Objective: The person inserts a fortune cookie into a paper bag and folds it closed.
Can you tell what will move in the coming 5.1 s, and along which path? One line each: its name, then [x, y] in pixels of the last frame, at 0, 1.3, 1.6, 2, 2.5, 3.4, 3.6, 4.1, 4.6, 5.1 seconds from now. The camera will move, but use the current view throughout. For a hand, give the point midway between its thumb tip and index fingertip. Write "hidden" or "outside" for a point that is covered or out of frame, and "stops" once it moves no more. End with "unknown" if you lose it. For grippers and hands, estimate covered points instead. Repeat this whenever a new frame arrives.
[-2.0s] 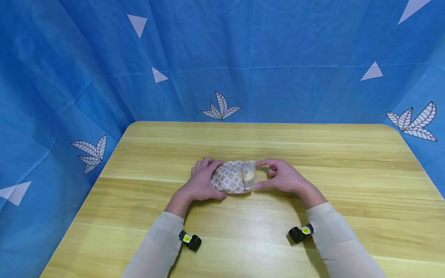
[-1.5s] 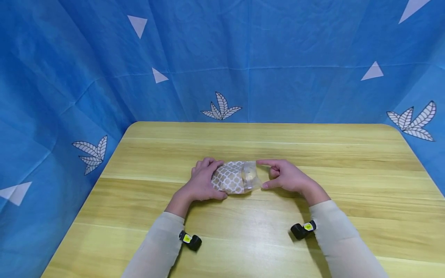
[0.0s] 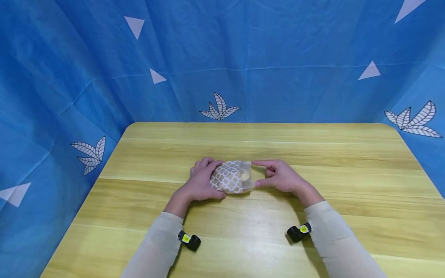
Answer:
patterned paper bag: [226, 177] [226, 177] [227, 177] [226, 177] [226, 176] [226, 176] [226, 176] [221, 178] [225, 188] [229, 187]
left hand: [226, 177] [228, 177] [228, 177] [229, 176] [230, 175] [230, 175] [230, 175] [227, 169] [220, 164] [220, 164]
right hand: [253, 173] [246, 174] [245, 174] [244, 175] [243, 174] [242, 175] [242, 175] [247, 167] [257, 164] [249, 165]

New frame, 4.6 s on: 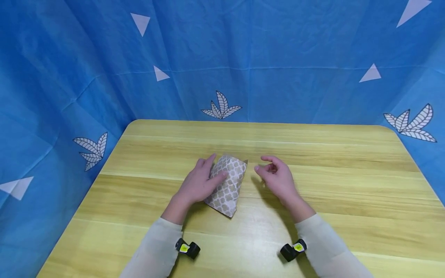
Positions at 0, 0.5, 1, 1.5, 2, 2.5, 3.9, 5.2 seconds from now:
patterned paper bag: [227, 186] [230, 185] [231, 185] [234, 182] [238, 178] [239, 174] [241, 177] [241, 180]
left hand: [222, 162] [221, 162] [222, 161] [225, 159] [224, 156] [222, 155] [235, 158] [237, 162]
right hand: [259, 163] [250, 164] [247, 164] [250, 160] [255, 156] [259, 155] [252, 159] [250, 162]

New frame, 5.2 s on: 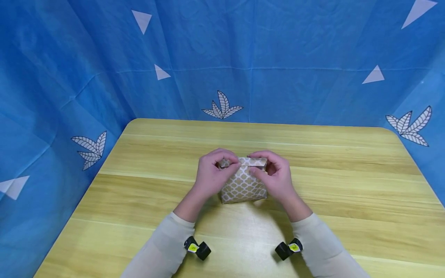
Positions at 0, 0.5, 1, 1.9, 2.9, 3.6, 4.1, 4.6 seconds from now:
patterned paper bag: [243, 181] [244, 183] [246, 185] [246, 186] [245, 189] stops
left hand: [240, 163] [240, 164] [241, 164] [235, 164] [230, 162] [229, 168] [229, 164] [229, 163]
right hand: [252, 163] [250, 163] [253, 165] [260, 164] stops

